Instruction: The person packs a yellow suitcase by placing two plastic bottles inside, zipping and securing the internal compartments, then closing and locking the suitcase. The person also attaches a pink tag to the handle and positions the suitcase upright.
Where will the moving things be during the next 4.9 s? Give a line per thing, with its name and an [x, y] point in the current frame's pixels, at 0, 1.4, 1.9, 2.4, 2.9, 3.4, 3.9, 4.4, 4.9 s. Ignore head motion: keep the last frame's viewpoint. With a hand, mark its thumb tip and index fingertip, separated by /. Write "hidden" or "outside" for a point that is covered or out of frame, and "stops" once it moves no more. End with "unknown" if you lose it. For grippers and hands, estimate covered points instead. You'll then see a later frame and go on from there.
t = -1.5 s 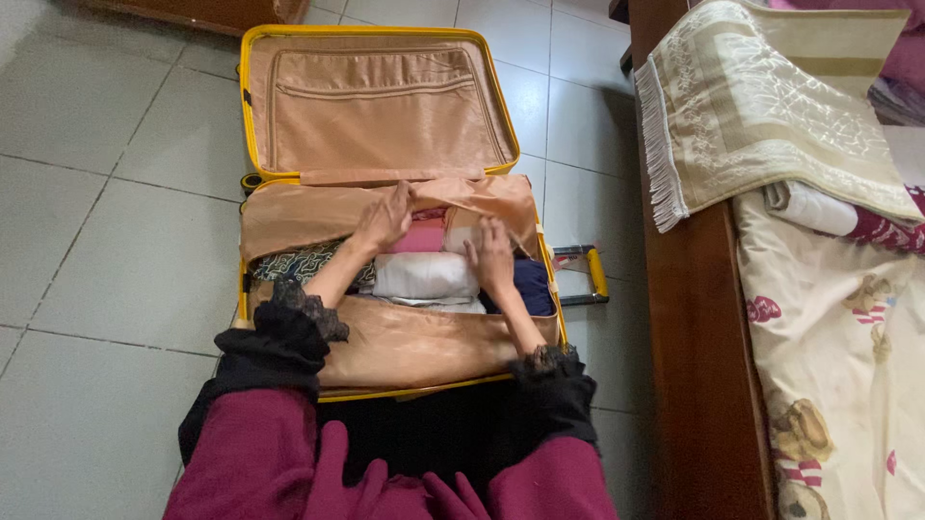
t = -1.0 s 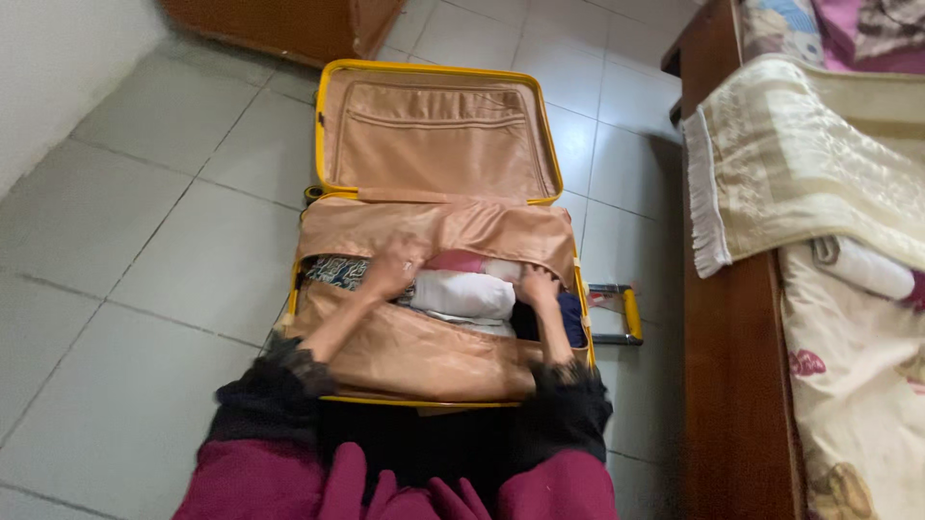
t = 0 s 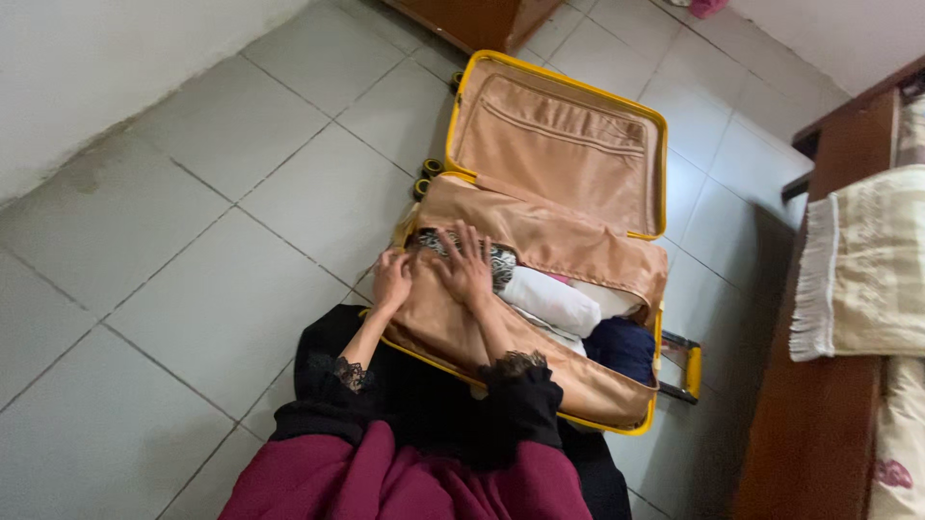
left hand: [408, 266]/[406, 252] [419, 248]/[421, 233] [417, 245]/[414, 243] [458, 245]/[460, 229] [479, 241]/[477, 238] [480, 236]/[475, 232] [483, 240]/[478, 234] [538, 283]/[542, 268] [513, 248]/[512, 244]
right hand: [429, 263]/[436, 230] [426, 237]/[433, 237] [454, 239]/[460, 245] [493, 241]/[501, 246] [537, 263]/[541, 271] [565, 278]/[565, 281] [578, 291]/[578, 297] [656, 340]/[659, 340] [598, 285]/[603, 294]

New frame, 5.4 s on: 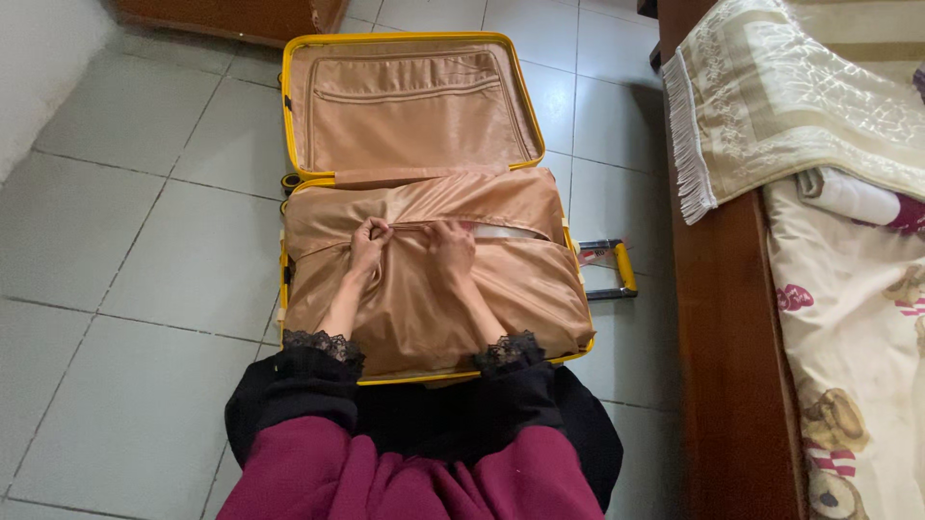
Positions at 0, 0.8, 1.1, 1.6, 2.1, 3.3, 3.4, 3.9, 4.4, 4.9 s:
yellow suitcase: [423, 205] [423, 205] [423, 205] [423, 205] [432, 207] [482, 188] [484, 185] [461, 194] [450, 196] [461, 204]
left hand: [392, 231]/[385, 228] [527, 248]/[536, 222] [530, 243]/[536, 235] [525, 242]/[527, 240] [358, 275]/[310, 244] [370, 251]/[360, 220] [358, 242]/[361, 209] [369, 265]/[364, 247] [405, 325]/[412, 303] [372, 348]/[374, 322]
right hand: [427, 227]/[431, 228] [541, 238]/[543, 243] [547, 241]/[550, 249] [579, 254]/[591, 252] [472, 302]/[499, 269] [450, 282]/[478, 254] [449, 284]/[475, 256] [460, 292]/[476, 258] [521, 282]/[527, 261] [439, 297]/[441, 298]

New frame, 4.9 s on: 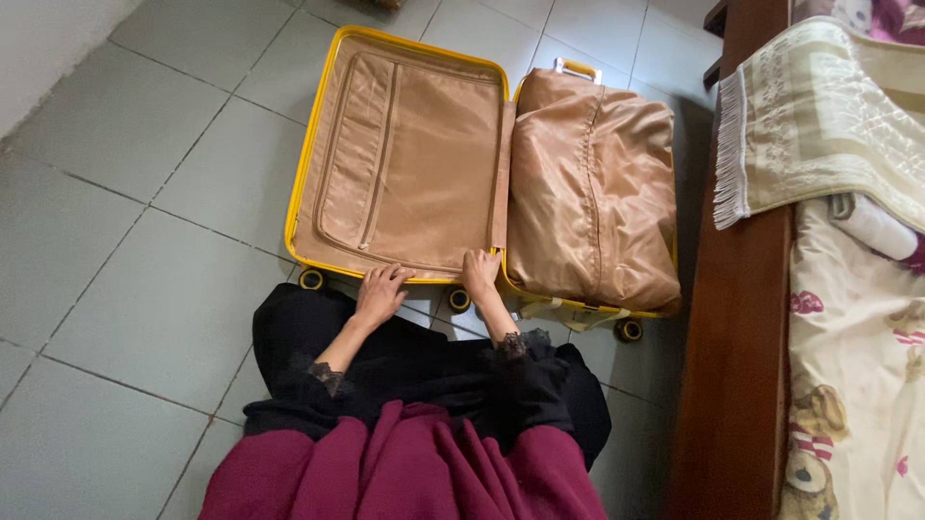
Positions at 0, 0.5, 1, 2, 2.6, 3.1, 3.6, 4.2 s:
yellow suitcase: [494, 185] [496, 199] [502, 192] [498, 160] stops
left hand: [403, 296]/[409, 272] [409, 321]/[410, 293] [411, 314]/[412, 283] [366, 238]/[359, 235] [354, 227]/[348, 225] [364, 216]/[357, 221] [333, 220]/[336, 227] [326, 223]/[329, 226]
right hand: [468, 263]/[469, 264] [462, 278]/[465, 281] [461, 277]/[461, 276] [327, 200]/[319, 193] [335, 115]/[335, 111] [343, 56]/[343, 53] [351, 32]/[352, 31] [461, 63]/[474, 55]

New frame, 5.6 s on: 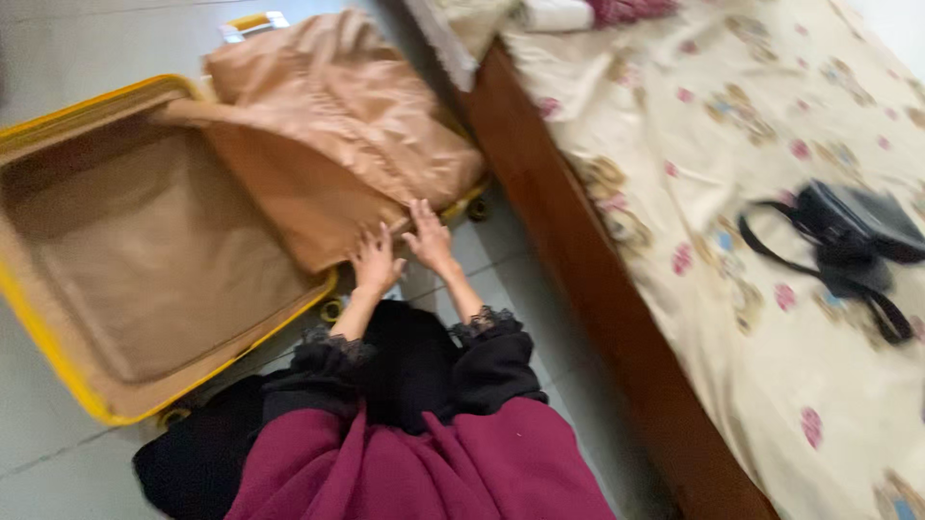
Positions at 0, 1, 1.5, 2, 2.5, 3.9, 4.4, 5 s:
tape-wrapped bottle with tan cap: hidden outside outside [673, 460] [615, 376] [89, 321] [87, 269] [77, 302]
tape-wrapped bottle with green cap: hidden outside outside outside [690, 507] [145, 295] [137, 233] [134, 254]
left hand: [403, 262]/[386, 224] [628, 495]/[691, 470] outside [682, 480]/[700, 436] [635, 388]/[630, 326] [118, 303]/[36, 299] [138, 293]/[72, 280] [109, 303]/[51, 304]
right hand: [400, 236]/[413, 200] outside outside outside [683, 452]/[694, 460] [130, 271]/[140, 240] [142, 277]/[166, 224] [131, 277]/[171, 245]

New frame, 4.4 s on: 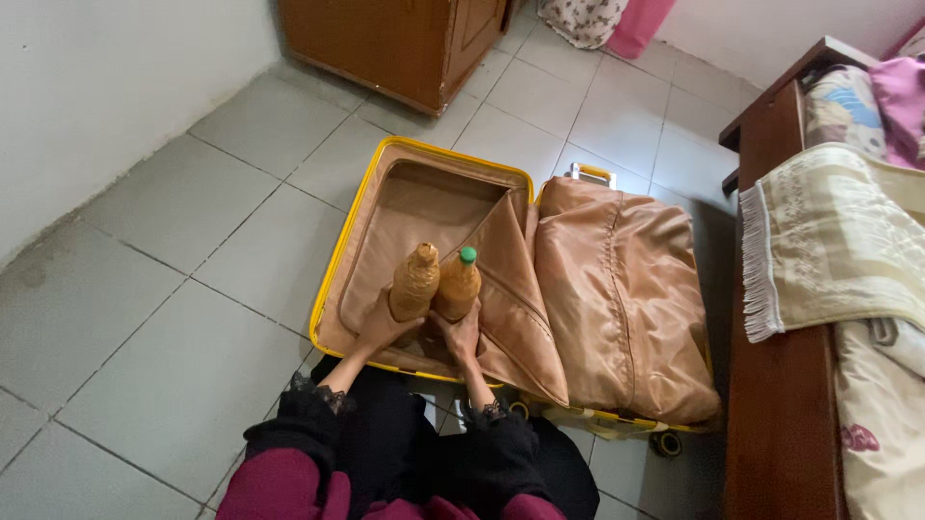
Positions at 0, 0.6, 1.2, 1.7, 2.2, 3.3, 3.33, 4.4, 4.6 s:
tape-wrapped bottle with tan cap: [413, 285] [370, 287] [362, 278] [373, 284] [376, 286] hidden hidden hidden hidden
tape-wrapped bottle with green cap: [457, 286] [430, 289] [399, 299] [411, 295] [411, 295] hidden hidden hidden hidden
left hand: [422, 322]/[397, 282] [384, 303]/[357, 276] [366, 325]/[359, 282] [406, 325]/[398, 295] [392, 323]/[355, 289] [361, 303]/[357, 296] [361, 305]/[357, 296] [397, 257]/[395, 239] [381, 259]/[387, 247]
right hand: [431, 313]/[470, 290] [417, 303]/[447, 297] [402, 290]/[416, 298] [444, 325]/[462, 292] [575, 263]/[567, 271] [418, 257]/[419, 253] [427, 254]/[429, 249] [496, 186]/[497, 184] [479, 184]/[479, 184]

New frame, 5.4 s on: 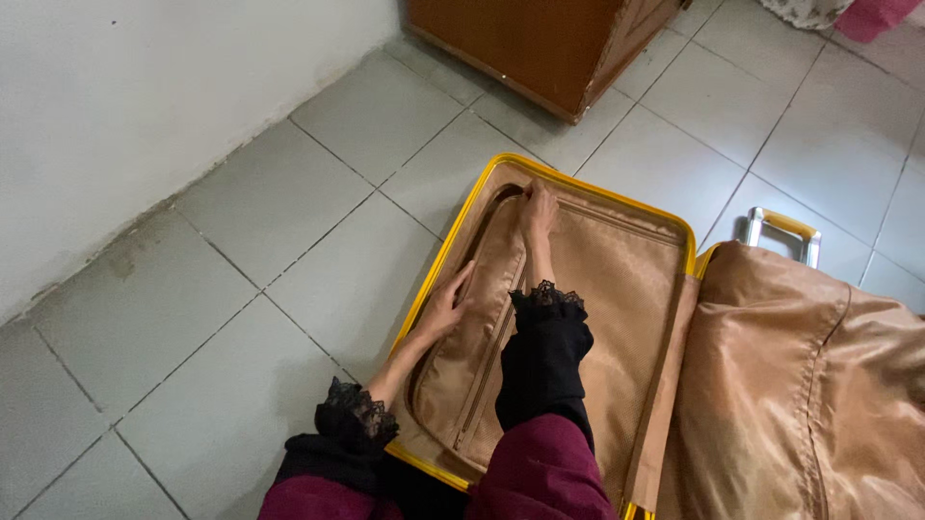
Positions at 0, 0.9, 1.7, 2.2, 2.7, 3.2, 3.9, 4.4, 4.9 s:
yellow suitcase: [665, 376] [665, 376] [665, 376] [665, 376] [665, 376] [673, 371] [669, 375] [611, 347] [613, 324]
left hand: [474, 303]/[473, 264] [428, 369]/[417, 351] [401, 391]/[423, 381] [410, 404]/[414, 396] [448, 435]/[453, 429] [587, 510]/[609, 483] [563, 507]/[587, 494] [496, 445]/[511, 431] [530, 416]/[527, 393]
right hand: [529, 192]/[530, 187] [444, 303]/[445, 298] [412, 430]/[414, 415] [537, 493]/[519, 472] outside/[602, 517] [626, 503]/[638, 497] outside [594, 431]/[606, 407] [657, 360]/[681, 338]

